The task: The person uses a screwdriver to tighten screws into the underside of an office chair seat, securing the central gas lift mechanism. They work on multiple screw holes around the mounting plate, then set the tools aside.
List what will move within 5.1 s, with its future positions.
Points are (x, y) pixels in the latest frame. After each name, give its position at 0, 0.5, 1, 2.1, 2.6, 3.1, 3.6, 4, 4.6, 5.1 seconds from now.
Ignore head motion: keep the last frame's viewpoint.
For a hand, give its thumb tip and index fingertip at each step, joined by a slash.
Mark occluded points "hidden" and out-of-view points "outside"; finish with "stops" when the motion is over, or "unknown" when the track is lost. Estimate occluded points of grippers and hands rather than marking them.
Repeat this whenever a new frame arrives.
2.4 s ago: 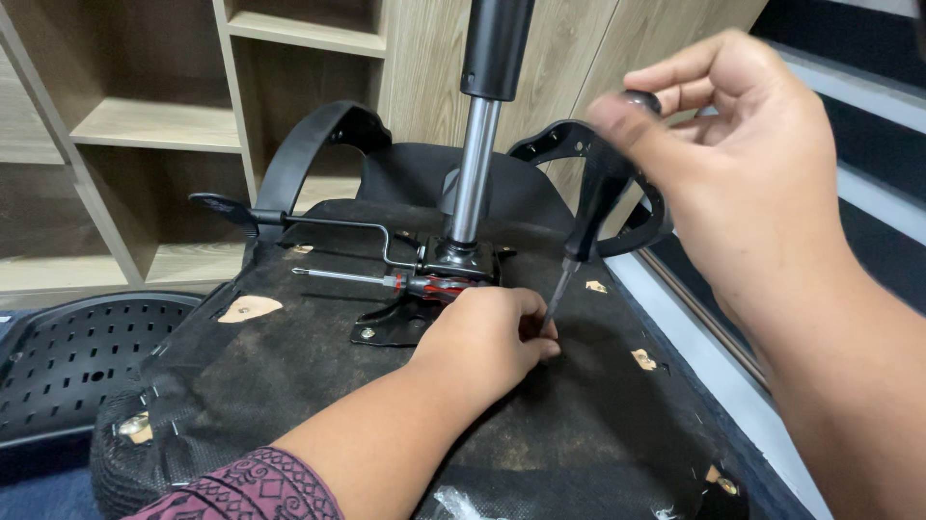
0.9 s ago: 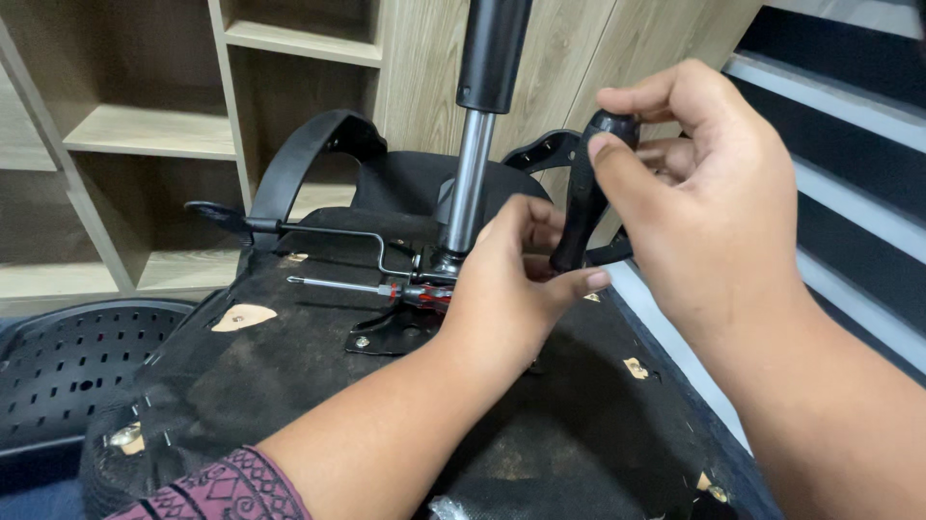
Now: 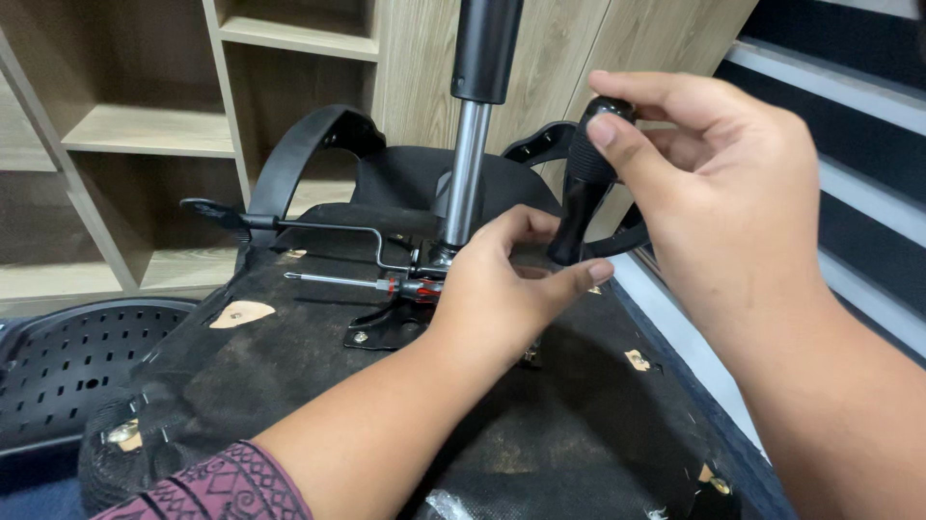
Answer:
black-handled screwdriver: (577, 214) (584, 208) (574, 207) (598, 220) (582, 224) (587, 221) (585, 225) (587, 220) (591, 216) (600, 223)
left hand: (594, 280)/(561, 249) (584, 250)/(559, 246) (586, 252)/(567, 212) unknown
right hand: (596, 132)/(598, 85) (596, 134)/(604, 91) (597, 136)/(594, 91) (636, 140)/(629, 101) (619, 145)/(610, 104) (622, 145)/(617, 101) (625, 144)/(620, 104) (621, 138)/(618, 99) (619, 126)/(631, 94) (618, 139)/(640, 102)

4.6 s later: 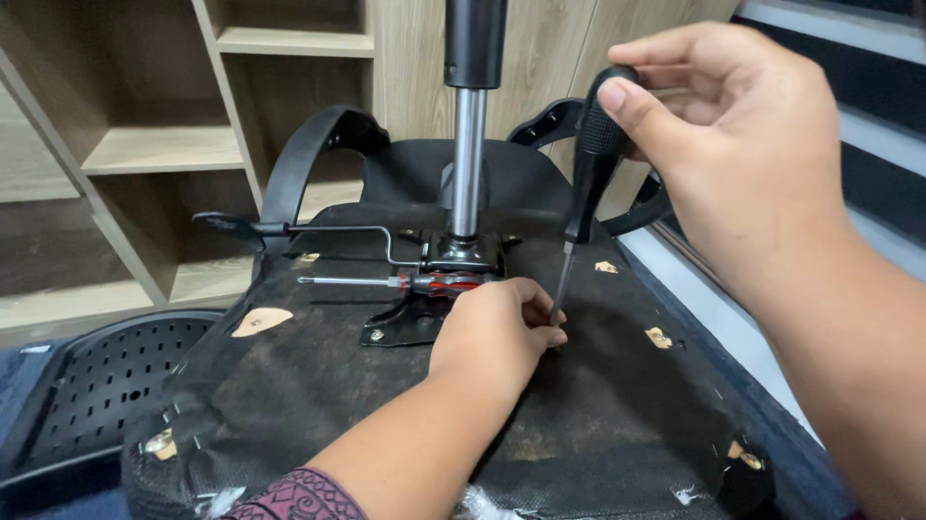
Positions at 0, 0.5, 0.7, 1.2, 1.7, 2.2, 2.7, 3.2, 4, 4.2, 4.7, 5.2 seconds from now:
black-handled screwdriver: (587, 191) (598, 197) (590, 202) (578, 204) (570, 209) (566, 203) (561, 203) (570, 207) (583, 190) (581, 197) (585, 199) (586, 212)
left hand: (557, 341)/(553, 326) (553, 342)/(548, 325) (557, 335)/(541, 319) (553, 342)/(541, 326) (555, 339)/(543, 328) (549, 337)/(539, 329) (552, 343)/(535, 325) (558, 291)/(552, 270) (601, 229)/(561, 185) (606, 234)/(566, 208) (602, 240)/(571, 223) (601, 251)/(570, 214)
right hand: (608, 94)/(618, 59) (608, 107)/(629, 66) (617, 106)/(625, 71) (596, 99)/(612, 82) (586, 92)/(609, 81) (591, 99)/(593, 73) (603, 97)/(607, 64) (588, 99)/(598, 84) (626, 95)/(613, 73) (586, 106)/(601, 80) (584, 106)/(603, 80) (596, 106)/(612, 90)

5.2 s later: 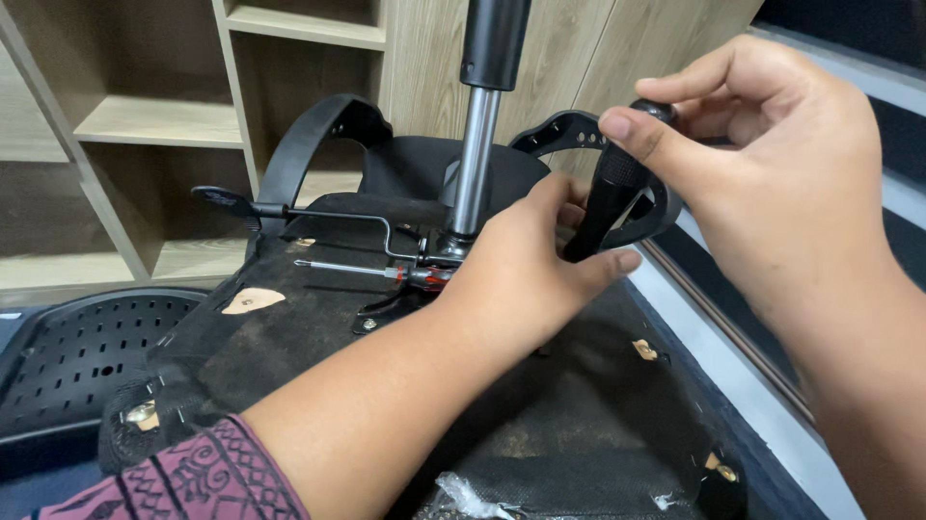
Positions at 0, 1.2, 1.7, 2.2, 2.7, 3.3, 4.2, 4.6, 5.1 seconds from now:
black-handled screwdriver: (599, 217) (588, 209) (588, 210) (583, 205) (583, 208) (596, 211) (592, 217) (600, 219) (589, 209)
small metal screw: hidden (538, 339) (547, 325) (558, 310) (558, 306) (557, 320) (554, 335) stops
left hand: (607, 257)/(580, 218) (588, 246)/(573, 214) (584, 257)/(564, 225) (579, 251)/(568, 225) (568, 254)/(568, 232) (582, 264)/(569, 236) (586, 263)/(576, 242) (590, 270)/(558, 244) (588, 267)/(561, 237)
right hand: (623, 113)/(638, 99) (608, 131)/(623, 101) (621, 118)/(623, 108) (617, 114)/(621, 102) (623, 122)/(614, 92) (623, 121)/(634, 114) (609, 119)/(624, 107) (625, 122)/(640, 105) (623, 121)/(628, 89)

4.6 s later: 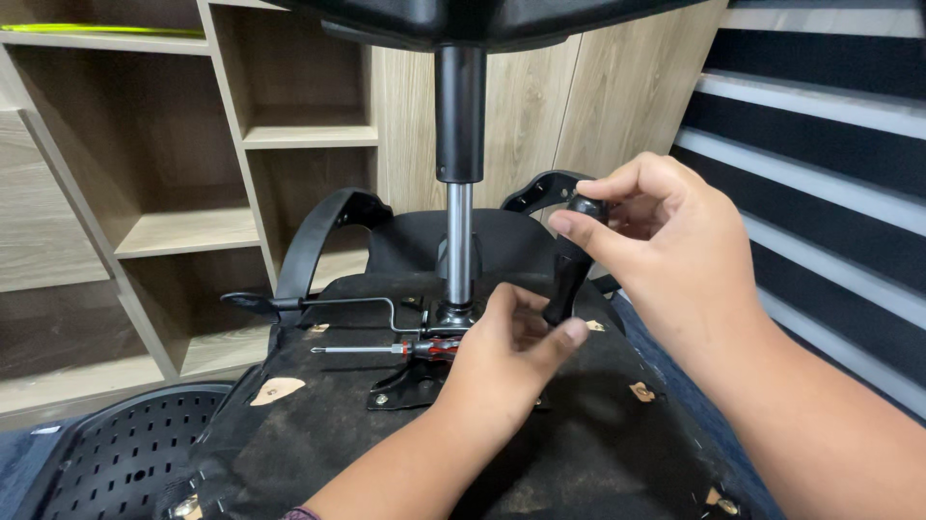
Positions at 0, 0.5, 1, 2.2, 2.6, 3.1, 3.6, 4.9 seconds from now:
black-handled screwdriver: (564, 289) (553, 282) (552, 289) (558, 287) (558, 287) (553, 283) (532, 284) (545, 282)
small metal screw: (534, 399) (533, 399) (532, 398) (550, 383) hidden hidden hidden hidden
left hand: (566, 331)/(537, 309) (564, 329)/(539, 302) (564, 307)/(540, 288) (544, 403)/(540, 389) (541, 401)/(537, 390) (534, 396)/(531, 392) (536, 403)/(533, 398) (564, 368)/(534, 347)
right hand: (563, 216)/(576, 199) (559, 220)/(561, 192) (530, 234)/(556, 209) (552, 298)/(577, 183) (548, 295)/(574, 180) (545, 267)/(550, 180) (524, 223)/(517, 188) (549, 196)/(550, 188)

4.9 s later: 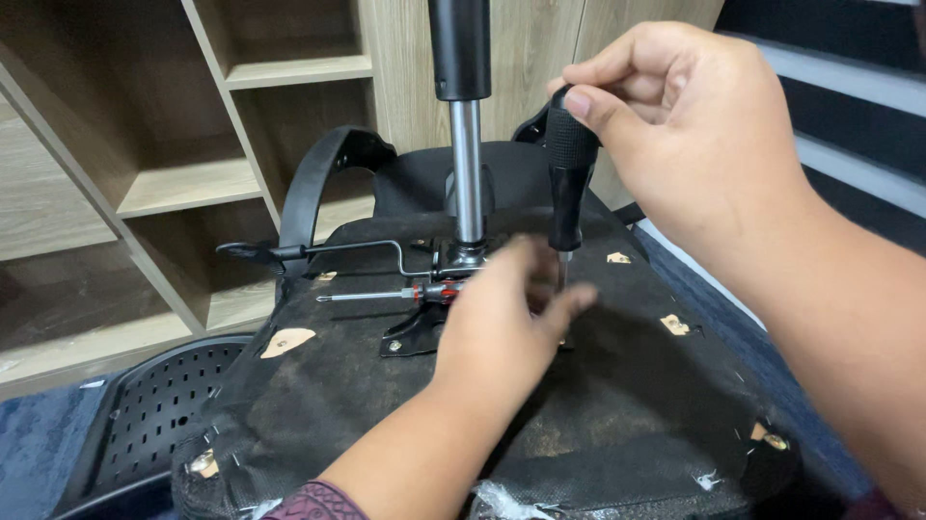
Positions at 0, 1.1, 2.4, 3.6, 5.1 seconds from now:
black-handled screwdriver: (567, 202) (568, 204) (585, 210) (619, 210) (577, 212)
left hand: (590, 302)/(556, 282) (595, 213)/(557, 190) (560, 320)/(553, 300) (538, 331)/(540, 314) (565, 337)/(547, 333)
right hand: (570, 95)/(570, 85) (562, 138)/(560, 95) (564, 168)/(591, 101) (646, 139)/(684, 69) (572, 163)/(578, 77)

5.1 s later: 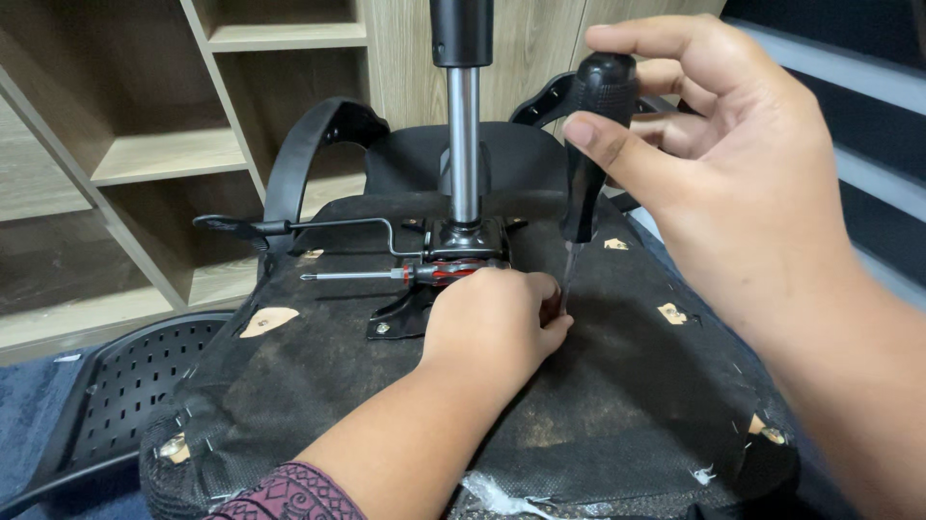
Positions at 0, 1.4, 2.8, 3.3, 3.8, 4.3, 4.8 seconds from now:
black-handled screwdriver: (584, 188) (558, 185) (576, 177) (575, 182) (582, 175) (588, 180) (579, 178)
right hand: (582, 134)/(593, 38) (562, 84)/(537, 56) (604, 97)/(606, 41) (595, 96)/(586, 48) (579, 100)/(584, 45) (604, 105)/(615, 44) (600, 88)/(594, 44)

